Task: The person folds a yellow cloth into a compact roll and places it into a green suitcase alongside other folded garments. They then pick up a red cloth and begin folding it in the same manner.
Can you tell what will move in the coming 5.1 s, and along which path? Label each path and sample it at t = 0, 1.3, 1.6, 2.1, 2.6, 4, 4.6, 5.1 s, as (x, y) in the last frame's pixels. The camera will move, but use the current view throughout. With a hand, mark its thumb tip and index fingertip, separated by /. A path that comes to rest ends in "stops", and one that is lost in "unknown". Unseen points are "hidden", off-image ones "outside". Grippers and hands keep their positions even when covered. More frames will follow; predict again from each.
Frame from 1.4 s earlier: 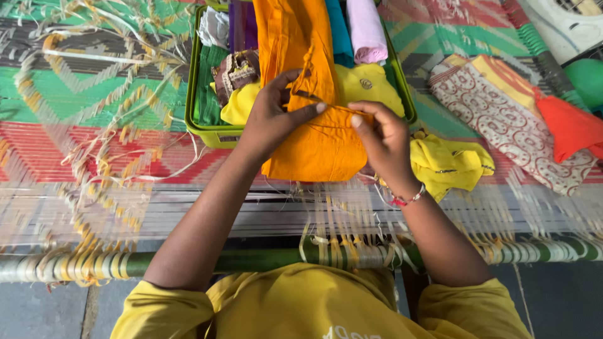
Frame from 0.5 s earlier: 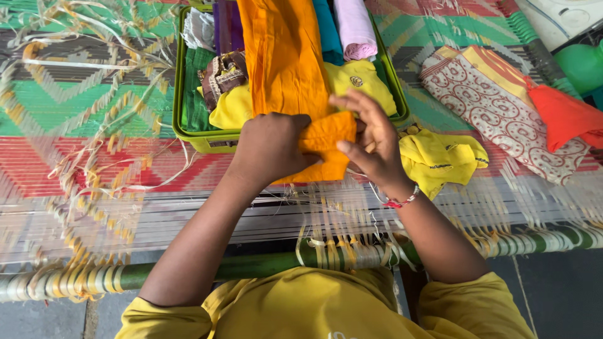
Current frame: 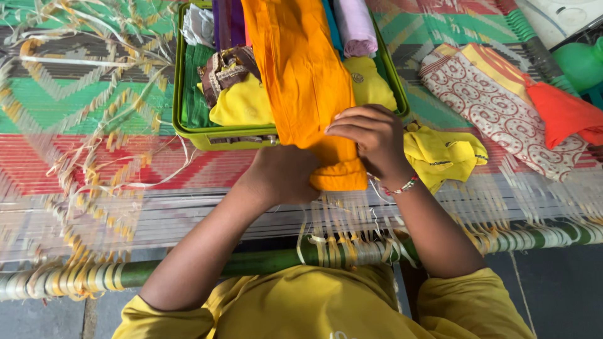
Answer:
orange-yellow cloth garment: (306, 89) (294, 90) (293, 87) (286, 95) (296, 86) outside (253, 47) (258, 42)
left hand: (311, 194)/(304, 178) (310, 176)/(318, 134) (302, 168)/(305, 122) (301, 170)/(307, 151) (312, 172)/(306, 146) outside (277, 116)/(266, 103) (285, 129)/(275, 108)
right hand: (340, 128)/(330, 128) (347, 162)/(340, 144) (344, 161)/(333, 139) (329, 180)/(320, 142) (333, 162)/(333, 122) unknown

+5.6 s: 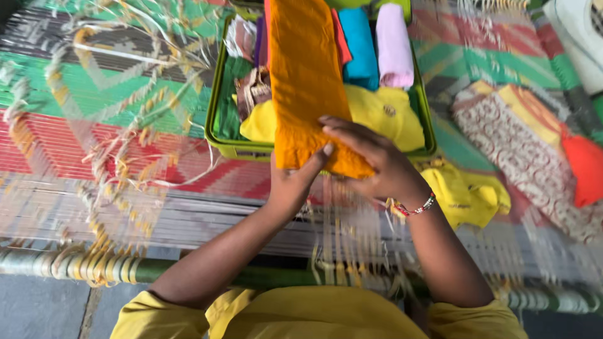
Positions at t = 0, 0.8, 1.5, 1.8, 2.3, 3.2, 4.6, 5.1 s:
orange-yellow cloth garment: (307, 87) (308, 91) (310, 93) (310, 98) (307, 97) (311, 99) (303, 99) (301, 103)
left hand: (326, 151)/(322, 134) (304, 136)/(303, 114) (303, 153)/(298, 128) (295, 162)/(297, 145) (293, 149)/(301, 129) (302, 152)/(303, 141) (310, 152)/(301, 143) (301, 170)/(308, 148)
right hand: (335, 184)/(330, 129) (351, 166)/(350, 115) (329, 159)/(321, 147) (323, 161)/(321, 140) (319, 142)/(317, 136) (320, 138)/(324, 136) (324, 168)/(323, 140) (321, 169)/(322, 149)

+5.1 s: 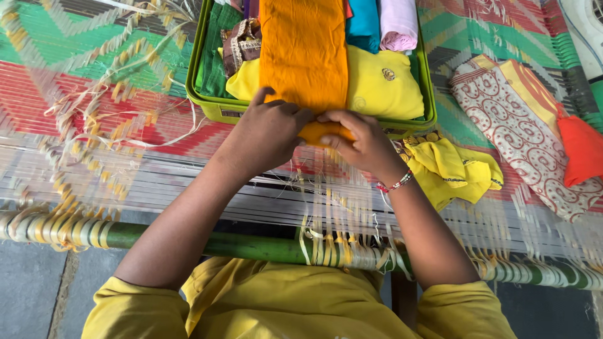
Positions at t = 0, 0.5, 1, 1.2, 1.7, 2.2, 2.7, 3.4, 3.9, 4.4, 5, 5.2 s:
orange-yellow cloth garment: (303, 66) (304, 65) (303, 65) (307, 69) (300, 67) (302, 71) (305, 74) (305, 75) (306, 72) (305, 72) (309, 76) (310, 77)
left hand: (299, 142)/(308, 118) (305, 132)/(301, 113) (312, 125)/(312, 92) (295, 138)/(300, 105) (294, 97)/(284, 94) (291, 78)/(278, 79) (277, 119)/(271, 86) (275, 101)/(278, 81) (279, 82)/(273, 73) (280, 74)/(274, 75) (285, 103)/(281, 83) (287, 96)/(282, 81)
right hand: (321, 142)/(322, 120) (324, 140)/(324, 120) (321, 137)/(315, 128) (324, 132)/(313, 121) (318, 132)/(313, 111) (318, 118)/(318, 95) (324, 123)/(334, 77) (321, 123)/(341, 71) (331, 104)/(338, 81) (332, 98)/(335, 77) (336, 113)/(346, 81) (330, 114)/(340, 85)

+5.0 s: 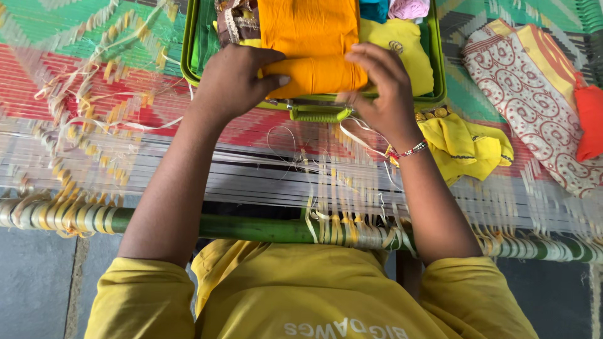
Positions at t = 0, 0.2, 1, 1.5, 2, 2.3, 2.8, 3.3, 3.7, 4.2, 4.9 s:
left hand: (285, 80)/(280, 58) (287, 72)/(281, 56) (289, 69)/(274, 39) (296, 100)/(277, 51) (294, 69)/(271, 71) (303, 79)/(280, 66) (300, 87)/(280, 72) (293, 106)/(290, 61) (296, 107)/(288, 70) (291, 99)/(290, 62) (292, 79)/(290, 57)
right hand: (340, 88)/(350, 54) (334, 90)/(344, 58) (338, 103)/(361, 47) (351, 80)/(356, 66) (331, 99)/(380, 37) (343, 102)/(345, 57) (337, 108)/(341, 68) (330, 108)/(347, 63) (329, 104)/(342, 68) (332, 95)/(342, 55) (339, 87)/(352, 61)

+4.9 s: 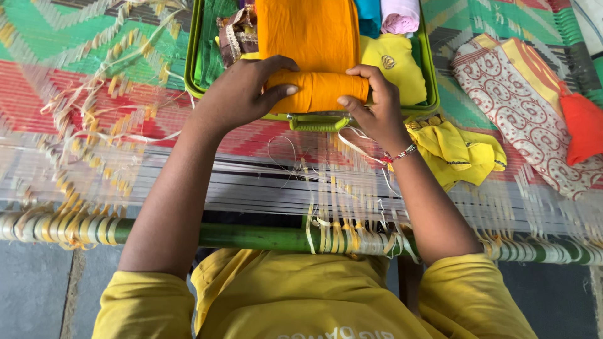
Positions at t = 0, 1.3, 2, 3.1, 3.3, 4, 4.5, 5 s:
left hand: (293, 90)/(291, 70) (297, 101)/(283, 72) (301, 111)/(284, 60) (298, 124)/(298, 78) (301, 124)/(296, 80) (310, 96)/(297, 78) (302, 77)/(291, 81) (298, 84)/(286, 94)
right hand: (338, 98)/(350, 73) (323, 115)/(341, 73) (338, 91)/(343, 78) (319, 124)/(328, 82) (318, 122)/(328, 81) (323, 121)/(331, 95) (310, 128)/(323, 83) (309, 132)/(323, 91)

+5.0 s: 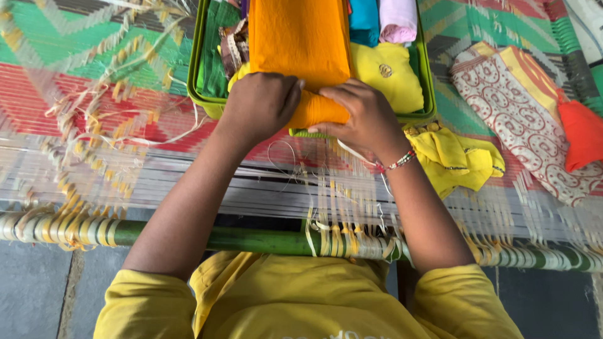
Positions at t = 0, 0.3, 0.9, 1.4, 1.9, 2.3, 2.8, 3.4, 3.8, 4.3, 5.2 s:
left hand: (300, 86)/(288, 96) (298, 87)/(286, 99) (309, 132)/(302, 97) (296, 126)/(295, 95) (305, 111)/(290, 87) (299, 99)/(288, 81) (301, 102)/(293, 88) (302, 102)/(287, 89) (279, 122)/(282, 96) (284, 129)/(273, 75) (267, 83)/(254, 61)
right hand: (311, 134)/(324, 93) (311, 136)/(320, 96) (310, 136)/(321, 99) (318, 140)/(336, 68) (342, 124)/(346, 68) (352, 108)/(348, 73) (349, 111)/(345, 70) (330, 124)/(328, 89) (325, 125)/(328, 90) (328, 119)/(333, 86) (331, 137)/(330, 102)

